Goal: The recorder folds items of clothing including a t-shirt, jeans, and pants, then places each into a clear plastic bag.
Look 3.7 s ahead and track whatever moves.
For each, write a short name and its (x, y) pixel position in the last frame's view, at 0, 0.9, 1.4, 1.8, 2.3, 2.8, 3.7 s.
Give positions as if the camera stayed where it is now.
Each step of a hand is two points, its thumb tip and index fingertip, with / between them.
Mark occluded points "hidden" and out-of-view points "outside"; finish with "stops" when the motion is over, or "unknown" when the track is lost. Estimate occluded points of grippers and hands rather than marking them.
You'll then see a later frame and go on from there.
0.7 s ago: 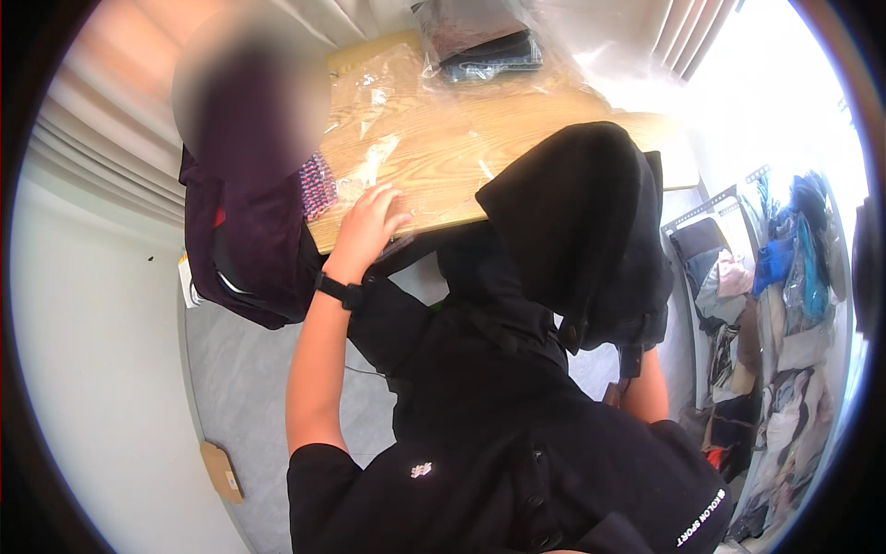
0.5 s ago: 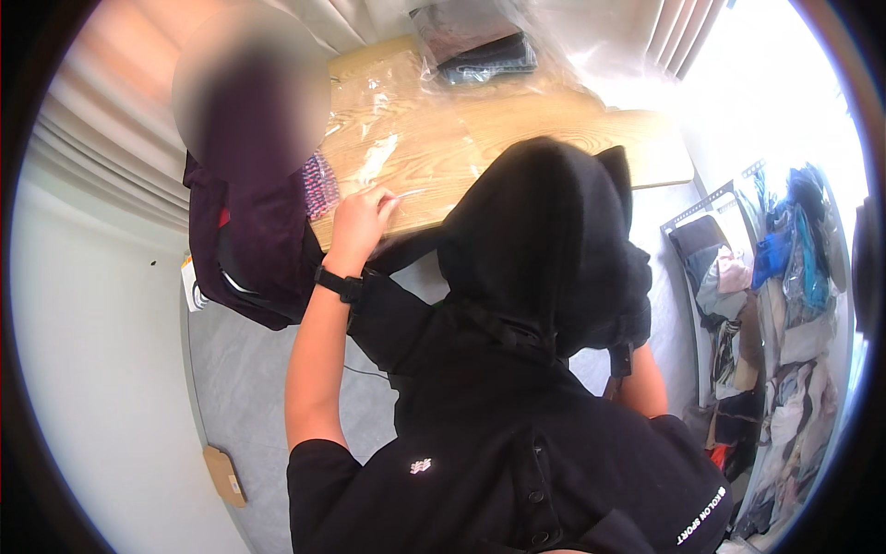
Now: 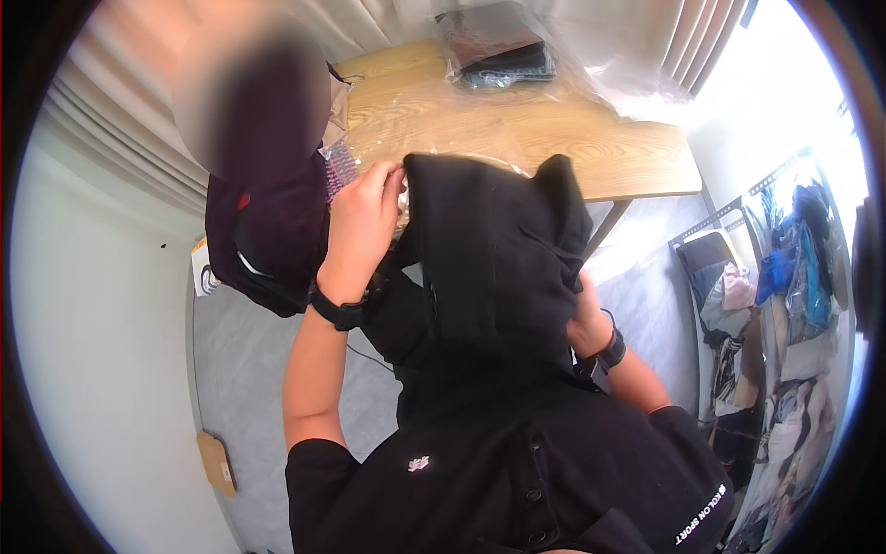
folded black pants: (491, 249) (456, 234) (422, 151) (428, 106) (415, 86) (413, 88) (384, 118)
clear plastic bag: (415, 145) (299, 133) (275, 94) (266, 56) (244, 56) (314, 78) (346, 113)
left hand: (398, 174)/(396, 170) (416, 213)/(400, 180) (369, 154)/(369, 126) (372, 160)/(385, 121) (350, 214)/(345, 184) (395, 264)/(385, 219) (439, 189)/(462, 159)
right hand: (558, 260)/(529, 259) (497, 240)/(478, 214) (454, 157)/(412, 152) (445, 167)/(411, 149) (466, 139)/(436, 124) (439, 147)/(419, 124) (381, 196)/(375, 172)

